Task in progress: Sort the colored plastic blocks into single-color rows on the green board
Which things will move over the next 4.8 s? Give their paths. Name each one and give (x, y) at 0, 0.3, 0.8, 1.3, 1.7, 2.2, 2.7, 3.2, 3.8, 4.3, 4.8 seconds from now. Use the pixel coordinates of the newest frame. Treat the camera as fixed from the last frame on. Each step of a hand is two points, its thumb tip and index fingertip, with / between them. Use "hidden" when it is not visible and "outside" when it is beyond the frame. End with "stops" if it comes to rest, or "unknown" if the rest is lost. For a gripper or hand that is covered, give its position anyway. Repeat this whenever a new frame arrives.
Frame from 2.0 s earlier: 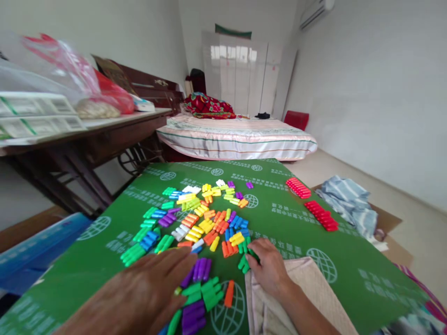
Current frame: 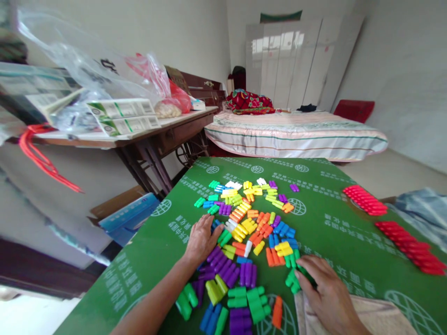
green three-prong block: (186, 301) (189, 304) (196, 308) stops
left hand: (221, 225)/(215, 217) (221, 222)/(215, 216) (211, 228)/(210, 224) (210, 287)/(208, 257) (223, 275)/(215, 247) (219, 272)/(208, 245) (197, 228)/(190, 219) (199, 211)/(192, 207) (203, 206)/(194, 205) (206, 207)/(195, 206) (207, 209)/(195, 206)
right hand: (299, 272)/(294, 265) (299, 272)/(295, 265) (300, 274)/(296, 267) (300, 266)/(294, 263) (299, 265)/(294, 263) (299, 265)/(293, 263) (300, 267)/(294, 263) (300, 273)/(296, 266) (302, 276)/(299, 267) (303, 280)/(301, 269) (222, 269)/(216, 254)

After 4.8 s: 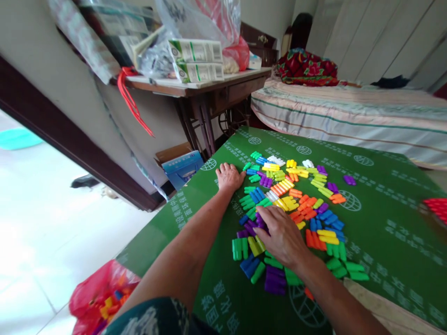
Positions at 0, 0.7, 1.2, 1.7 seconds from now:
purple multi-prong block: (261, 220) (283, 222) stops
right hand: (259, 226)/(254, 212) (289, 228)/(286, 214) (299, 235)/(293, 228) (297, 252)/(285, 245)

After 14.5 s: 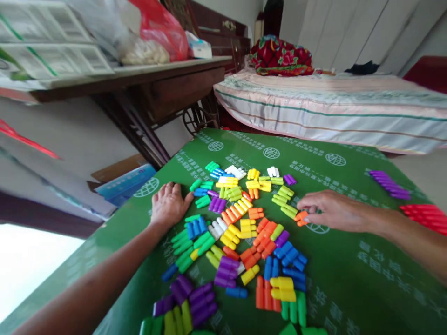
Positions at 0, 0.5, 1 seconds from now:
right hand: (305, 219)/(300, 216) (235, 218)/(231, 214) (218, 213)/(216, 213)

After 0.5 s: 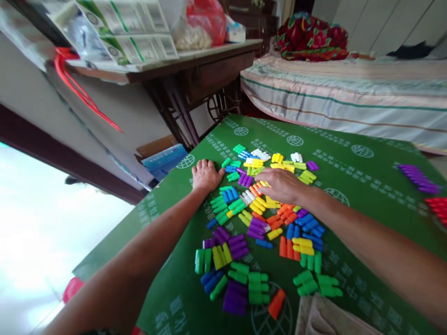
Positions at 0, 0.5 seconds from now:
right hand: (262, 188)/(257, 185) (245, 184)/(242, 185)

